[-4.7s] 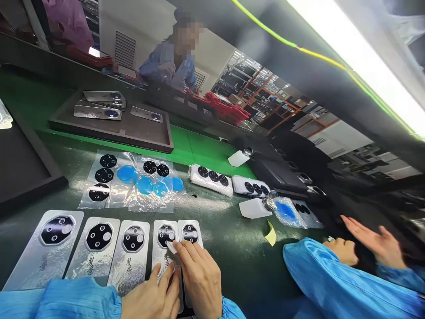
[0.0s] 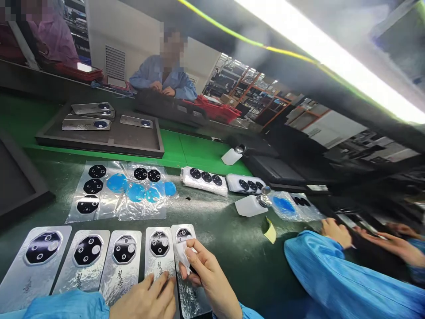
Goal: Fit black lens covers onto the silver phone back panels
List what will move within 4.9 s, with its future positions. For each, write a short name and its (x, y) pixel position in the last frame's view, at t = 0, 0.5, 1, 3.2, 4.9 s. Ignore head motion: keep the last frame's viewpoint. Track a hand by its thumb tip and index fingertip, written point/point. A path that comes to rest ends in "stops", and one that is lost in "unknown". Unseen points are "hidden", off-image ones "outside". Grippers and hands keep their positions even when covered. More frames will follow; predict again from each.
small white cleaning wipe: (183, 255) (181, 280) (181, 292) hidden (126, 260)
left hand: (172, 311)/(174, 299) (181, 286)/(180, 279) (182, 287)/(174, 288) unknown
right hand: (184, 246)/(181, 254) (187, 273)/(176, 258) (184, 283)/(167, 273) (267, 197)/(270, 191) (137, 259)/(130, 264)

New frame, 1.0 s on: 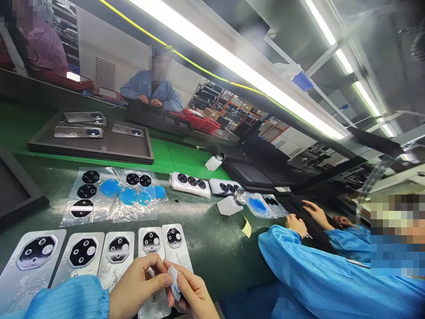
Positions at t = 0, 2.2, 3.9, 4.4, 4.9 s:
small white cleaning wipe: (173, 281) hidden (122, 258) stops
right hand: (176, 271)/(160, 269) (243, 197)/(245, 192) (132, 256)/(126, 262) (139, 258)/(123, 260) (134, 258)/(122, 260)

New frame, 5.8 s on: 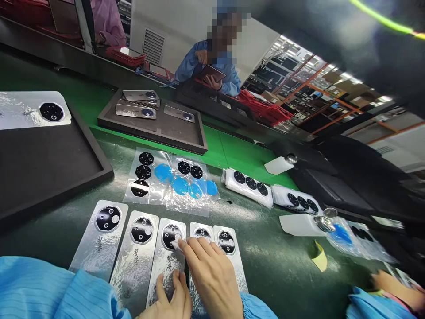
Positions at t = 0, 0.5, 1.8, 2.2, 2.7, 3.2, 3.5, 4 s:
small white cleaning wipe: (177, 244) (176, 244) (176, 243) (177, 243) (177, 245) (176, 242) (176, 242) (175, 235)
left hand: (188, 306)/(185, 282) (181, 303)/(186, 278) (179, 304)/(188, 280) (180, 305)/(187, 282) (180, 306)/(186, 283) (179, 305)/(186, 281) (179, 306)/(186, 281) (184, 304)/(186, 281)
right hand: (195, 251)/(180, 245) (194, 252)/(179, 243) (189, 248)/(179, 243) (190, 246)/(180, 242) (190, 248)/(179, 244) (188, 246)/(179, 241) (189, 246)/(179, 242) (186, 236)/(179, 236)

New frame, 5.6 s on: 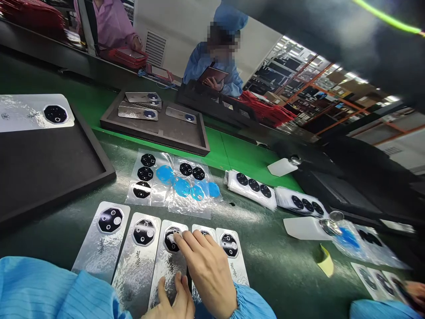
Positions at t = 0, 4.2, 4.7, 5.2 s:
small white cleaning wipe: (172, 237) (149, 239) (145, 241) (143, 243)
right hand: (187, 243)/(175, 238) (159, 242)/(150, 239) (159, 243)/(148, 243) (156, 241)/(146, 241)

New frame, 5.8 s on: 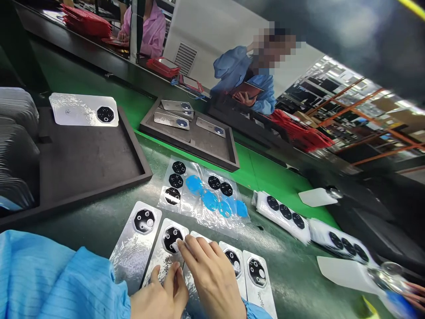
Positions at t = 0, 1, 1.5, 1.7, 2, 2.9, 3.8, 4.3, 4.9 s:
small white cleaning wipe: (176, 245) (174, 247) (175, 246) (174, 248) (174, 249) (175, 242) (171, 237) stops
left hand: (176, 301)/(186, 275) (175, 297)/(186, 276) (174, 295)/(184, 276) (173, 296)/(185, 276) (172, 294)/(185, 276) (166, 293)/(181, 274) (180, 293)/(184, 277) stops
right hand: (189, 251)/(179, 244) (188, 253)/(178, 246) (189, 254)/(179, 245) (188, 255)/(177, 246) (189, 253)/(178, 245) (190, 243)/(178, 240) stops

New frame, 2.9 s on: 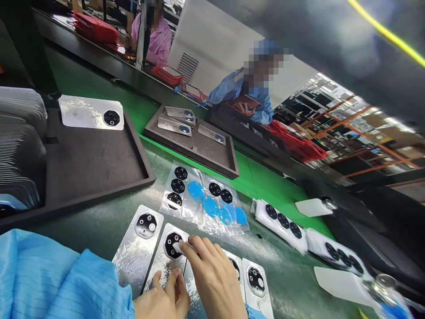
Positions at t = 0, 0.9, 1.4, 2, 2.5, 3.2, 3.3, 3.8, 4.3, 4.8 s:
left hand: (166, 299)/(181, 280) (180, 300)/(183, 283) (180, 303)/(185, 287) (179, 304)/(184, 287) (179, 304)/(181, 286) (176, 302)/(180, 283) (177, 303)/(182, 283) (180, 303)/(184, 287) (179, 303)/(180, 282) (181, 305)/(184, 286)

